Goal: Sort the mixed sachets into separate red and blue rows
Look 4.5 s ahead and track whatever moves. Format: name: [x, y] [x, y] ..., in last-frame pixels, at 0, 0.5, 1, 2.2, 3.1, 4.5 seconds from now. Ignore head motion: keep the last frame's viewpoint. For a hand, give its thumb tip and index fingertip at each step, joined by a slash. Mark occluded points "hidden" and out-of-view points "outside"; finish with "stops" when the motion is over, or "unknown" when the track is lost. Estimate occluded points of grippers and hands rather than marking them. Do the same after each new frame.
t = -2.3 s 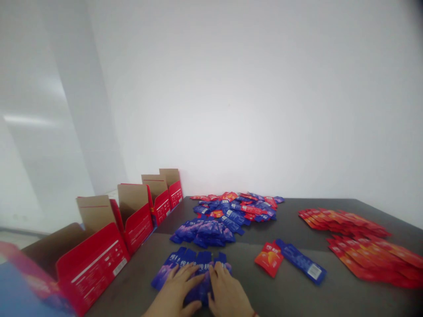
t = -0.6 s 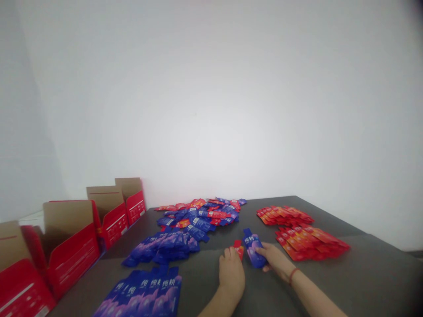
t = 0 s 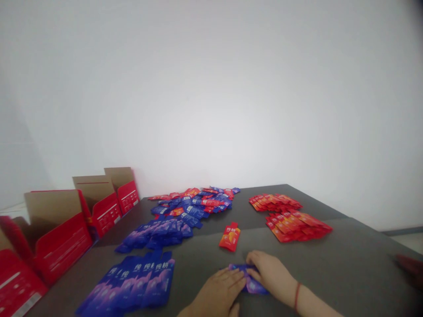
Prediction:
blue sachet: [250, 279] [248, 278] [189, 267] [170, 261] hidden hidden
red sachet: [230, 237] [230, 237] [230, 237] [226, 242] [234, 262] [343, 259]
row of overlapping blue sachets: [131, 283] [131, 283] [121, 290] [134, 277] [134, 277] hidden
left hand: [241, 315]/[250, 284] [247, 314]/[243, 271] [160, 272]/[170, 260] unknown
right hand: [252, 277]/[246, 270] [262, 291]/[248, 277] [206, 283]/[189, 273] [221, 251]/[229, 231] [243, 247]/[239, 257] [326, 237]/[324, 228]

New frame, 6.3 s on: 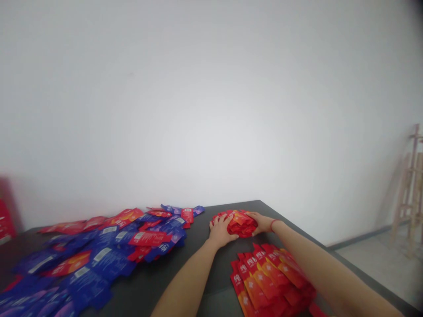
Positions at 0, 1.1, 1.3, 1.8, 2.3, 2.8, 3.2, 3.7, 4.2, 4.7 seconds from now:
row of overlapping red sachets: [272, 282] [269, 271] [262, 261] [262, 262] [269, 262] [267, 259] [266, 259] [262, 261] [257, 260] [251, 263]
row of overlapping red sachets: [238, 223] [238, 222] [238, 222] [238, 222] [238, 222] [238, 222] [238, 222] [238, 222] [230, 222] [230, 225]
left hand: [240, 239]/[233, 217] [280, 314]/[264, 261] [267, 294]/[257, 251] [267, 287]/[257, 250] [262, 278]/[257, 251] [262, 277]/[257, 250] [263, 260]/[257, 236] [276, 283]/[272, 258] [279, 291]/[274, 261] [282, 293]/[276, 262]

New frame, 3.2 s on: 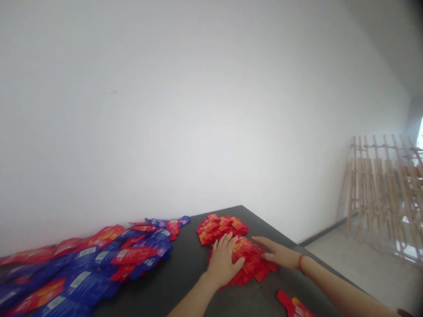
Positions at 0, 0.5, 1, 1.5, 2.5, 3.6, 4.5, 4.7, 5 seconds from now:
row of overlapping red sachets: [246, 261] [242, 263] [238, 262] [232, 265] [237, 267] stops
left hand: [243, 261]/[238, 240] [253, 280]/[250, 259] [256, 287]/[251, 261] [258, 288]/[253, 261] [216, 239]/[216, 230] [217, 238]/[218, 231] [217, 241]/[217, 226] [220, 243]/[220, 226] [217, 227]/[215, 221]
right hand: [260, 258]/[250, 239] [256, 268]/[247, 251] [218, 224]/[217, 220] [213, 225]/[213, 222] [228, 231]/[224, 229] [228, 226]/[227, 223] [237, 229]/[232, 231] [235, 227]/[232, 229] [229, 225]/[229, 221]

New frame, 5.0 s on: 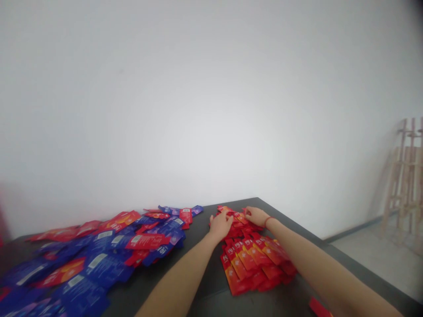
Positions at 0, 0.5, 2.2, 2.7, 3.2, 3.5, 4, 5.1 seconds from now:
left hand: [231, 218]/[230, 213] [232, 214]/[228, 211] [245, 233]/[244, 228] [230, 223]/[227, 218] [240, 238]/[234, 222] [236, 234]/[235, 219] [240, 233]/[232, 217] [234, 233]/[235, 221]

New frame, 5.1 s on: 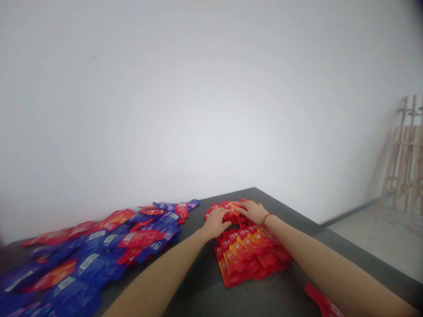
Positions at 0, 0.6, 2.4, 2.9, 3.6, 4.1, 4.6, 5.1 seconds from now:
left hand: [230, 224]/[231, 212] [222, 233]/[224, 223] [218, 205]/[214, 203] [223, 205]/[220, 203] [222, 214]/[220, 209] [228, 230]/[226, 219] [225, 230]/[225, 213] [227, 228]/[229, 215]
right hand: [236, 209]/[237, 204] [284, 246]/[275, 220] [249, 210]/[243, 202] [233, 220]/[230, 209] [238, 220]/[231, 211] [231, 219]/[231, 212] [234, 211]/[233, 204] [237, 211]/[237, 209]

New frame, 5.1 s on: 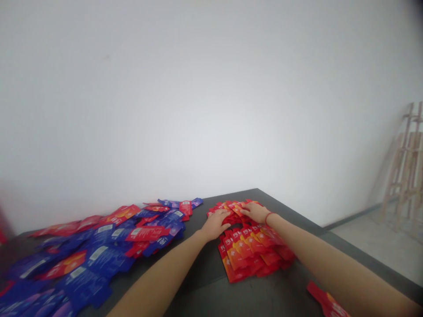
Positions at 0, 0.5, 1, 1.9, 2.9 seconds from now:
red sachet: [330, 304] [330, 304] [330, 304] [330, 304] outside
left hand: [230, 226]/[232, 213] [230, 222]/[231, 210] [233, 211]/[230, 207] [235, 213]/[232, 213] outside
right hand: [240, 210]/[240, 209] [238, 209]/[239, 206] [236, 208]/[233, 206] [240, 210]/[235, 208] outside/[332, 296]

